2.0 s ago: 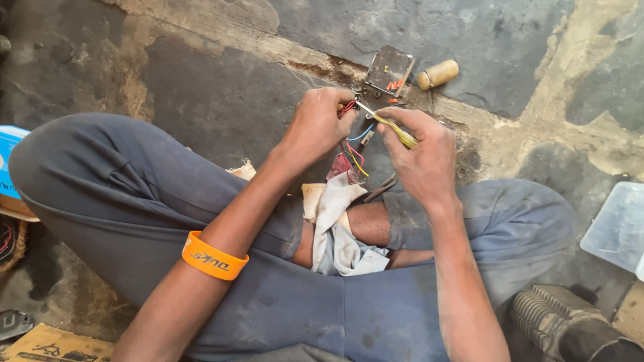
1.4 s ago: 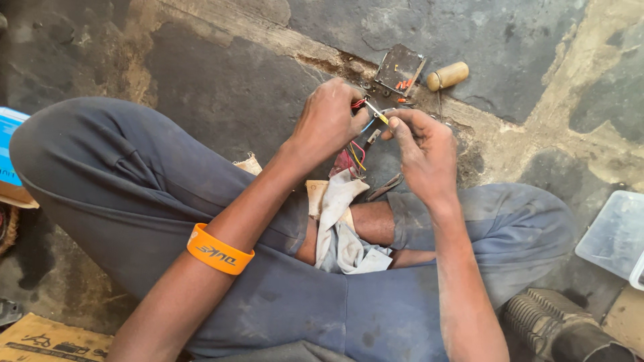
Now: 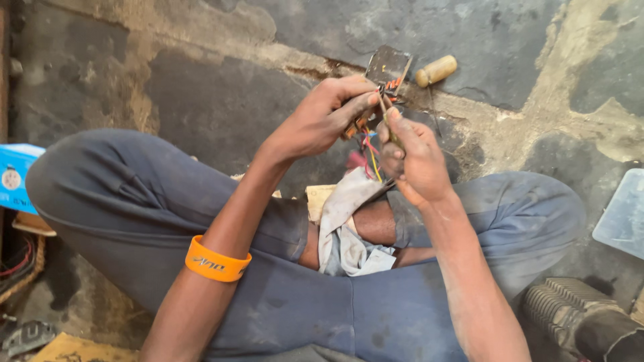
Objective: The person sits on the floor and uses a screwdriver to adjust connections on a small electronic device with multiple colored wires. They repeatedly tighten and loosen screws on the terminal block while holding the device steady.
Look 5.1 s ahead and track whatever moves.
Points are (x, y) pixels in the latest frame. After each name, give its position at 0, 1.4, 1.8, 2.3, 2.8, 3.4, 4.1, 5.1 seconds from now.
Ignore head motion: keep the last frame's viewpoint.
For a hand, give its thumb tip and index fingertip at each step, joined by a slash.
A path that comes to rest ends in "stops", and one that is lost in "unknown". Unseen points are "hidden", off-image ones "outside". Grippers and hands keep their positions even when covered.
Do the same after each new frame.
yellow screwdriver: (388, 123) (408, 126) (411, 118) (416, 111) (415, 107) (402, 131) (386, 115) (418, 108)
small circuit board with colored wires: (358, 123) (372, 128) (366, 125) (363, 142) (375, 161) (407, 172) (359, 96) (374, 143)
left hand: (376, 99)/(384, 114) (385, 106)/(382, 113) (370, 107)/(366, 113) (361, 134)/(350, 140) (365, 165)/(367, 158) (402, 180)/(402, 175) (363, 90)/(358, 90) (379, 143)/(367, 145)
right hand: (398, 113)/(386, 140) (406, 115)/(411, 116) (392, 113)/(406, 104) (422, 107)/(426, 95) (412, 100)/(427, 69) (396, 112)/(389, 104) (392, 126)/(394, 152) (426, 98)/(425, 93)

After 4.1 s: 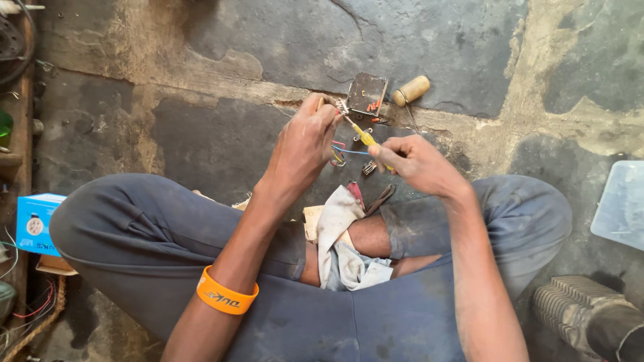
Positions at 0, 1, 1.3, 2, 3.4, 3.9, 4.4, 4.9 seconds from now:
yellow screwdriver: (366, 139) (394, 130) (397, 132) (392, 141) (416, 120) (419, 118) (388, 127) (392, 132)
small circuit board with colored wires: (336, 126) (359, 167) (349, 166) (363, 166) (365, 145) (363, 143) (362, 146) (375, 157)
left hand: (339, 119)/(334, 119) (363, 166)/(353, 169) (346, 163)/(343, 156) (360, 163)/(366, 163) (369, 140)/(369, 140) (363, 132)/(364, 135) (361, 130)/(361, 133) (375, 168)/(381, 162)
right hand: (373, 149)/(379, 173) (400, 121)/(399, 116) (399, 120)/(400, 115) (371, 149)/(369, 142) (437, 100)/(426, 106) (440, 103)/(429, 105) (385, 131)/(388, 115) (380, 125)/(388, 122)

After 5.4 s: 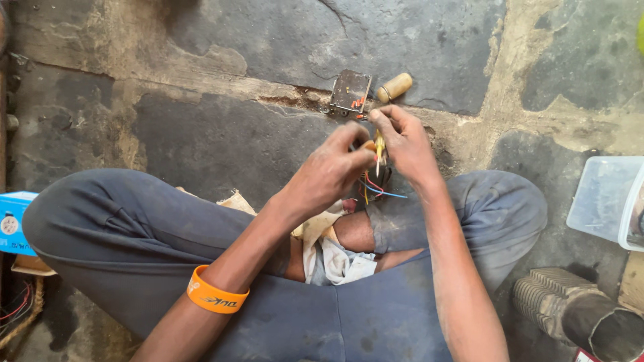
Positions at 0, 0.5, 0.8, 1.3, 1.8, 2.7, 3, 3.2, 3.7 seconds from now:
yellow screwdriver: (379, 148) (341, 117) (345, 115) (342, 136) (386, 135) (365, 129) (371, 126) (385, 124) (370, 137)
small circuit board with colored wires: (366, 161) (315, 111) (327, 118) (329, 137) (368, 172) (335, 128) (345, 141) (352, 145) (348, 137)
left hand: (368, 168)/(374, 159) (318, 111)/(317, 99) (322, 104)/(326, 99) (323, 129)/(327, 126) (361, 177)/(371, 166) (328, 121)/(331, 117) (344, 136)/(343, 134) (357, 145)/(350, 143) (344, 133)/(348, 128)
right hand: (373, 114)/(368, 121) (360, 138)/(362, 130) (360, 138)/(352, 125) (350, 161)/(341, 141) (392, 102)/(388, 96) (375, 144)/(374, 155) (394, 120)/(381, 118) (411, 100)/(386, 113) (360, 147)/(358, 132)

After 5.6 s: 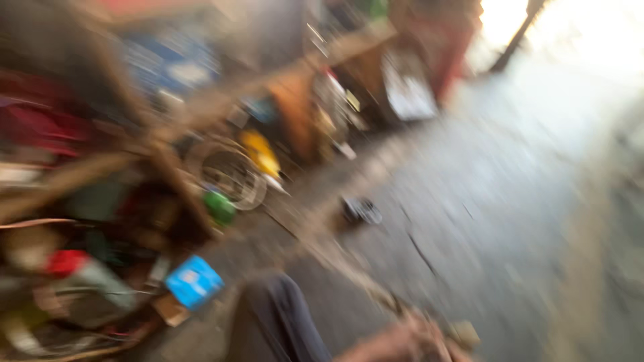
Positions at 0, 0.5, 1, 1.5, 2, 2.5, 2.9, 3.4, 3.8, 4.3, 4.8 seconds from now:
yellow screwdriver: hidden hidden hidden hidden hidden hidden hidden hidden hidden outside (437, 353)
small circuit board with colored wires: hidden outside (422, 361) (428, 356) (435, 358) (435, 360) outside outside outside outside (427, 352)
left hand: (435, 344)/(437, 340) outside/(415, 360) outside outside outside/(440, 358) outside/(443, 357) outside/(439, 359) outside/(439, 361) outside outside/(438, 361) (442, 355)/(441, 348)

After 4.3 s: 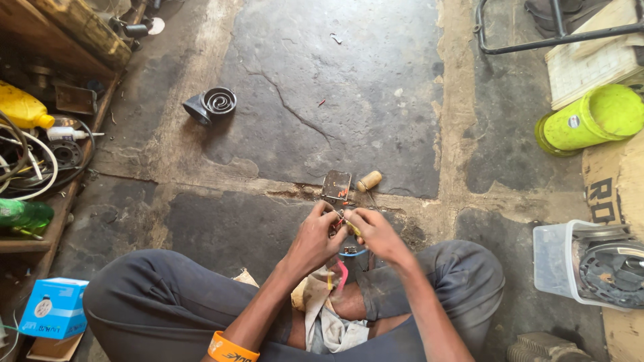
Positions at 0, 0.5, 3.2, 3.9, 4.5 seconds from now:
yellow screwdriver: (353, 228) (342, 210) hidden (362, 227) (350, 212)
small circuit board with colored wires: (338, 229) (329, 219) hidden (337, 233) (344, 227)
left hand: (346, 226)/(341, 221) (343, 214)/(341, 207) (344, 209)/(341, 208) (350, 227)/(333, 231) (340, 212)/(343, 222)
right hand: (346, 216)/(342, 223) (352, 220)/(345, 219) (350, 196)/(343, 170) (351, 226)/(350, 217) (353, 217)/(350, 208)

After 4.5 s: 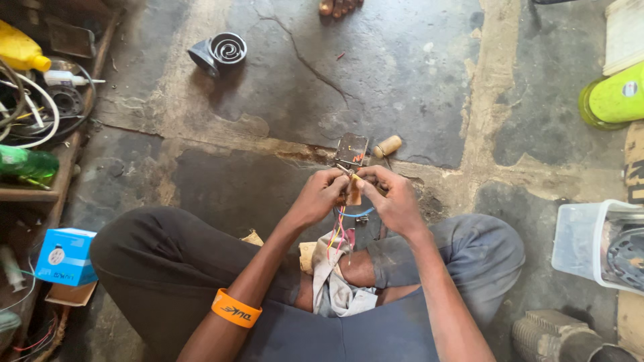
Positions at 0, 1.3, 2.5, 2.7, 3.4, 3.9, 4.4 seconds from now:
yellow screwdriver: (357, 179) (382, 177) (380, 154) (379, 151) (376, 158) (380, 154) (391, 170)
small circuit board with colored wires: (350, 194) (353, 188) (366, 164) (365, 160) (365, 167) (364, 163) (353, 167)
left hand: (346, 178)/(349, 189) (356, 189)/(361, 184) (365, 176)/(367, 174) (365, 167)/(362, 173) (365, 173)/(364, 177) (366, 174)/(367, 162) (352, 159)/(351, 163)
right hand: (361, 184)/(358, 174) (359, 190)/(356, 181) (365, 152)/(362, 165) (364, 153)/(360, 142) (364, 158)/(363, 164) (368, 149)/(361, 157) (385, 150)/(369, 146)

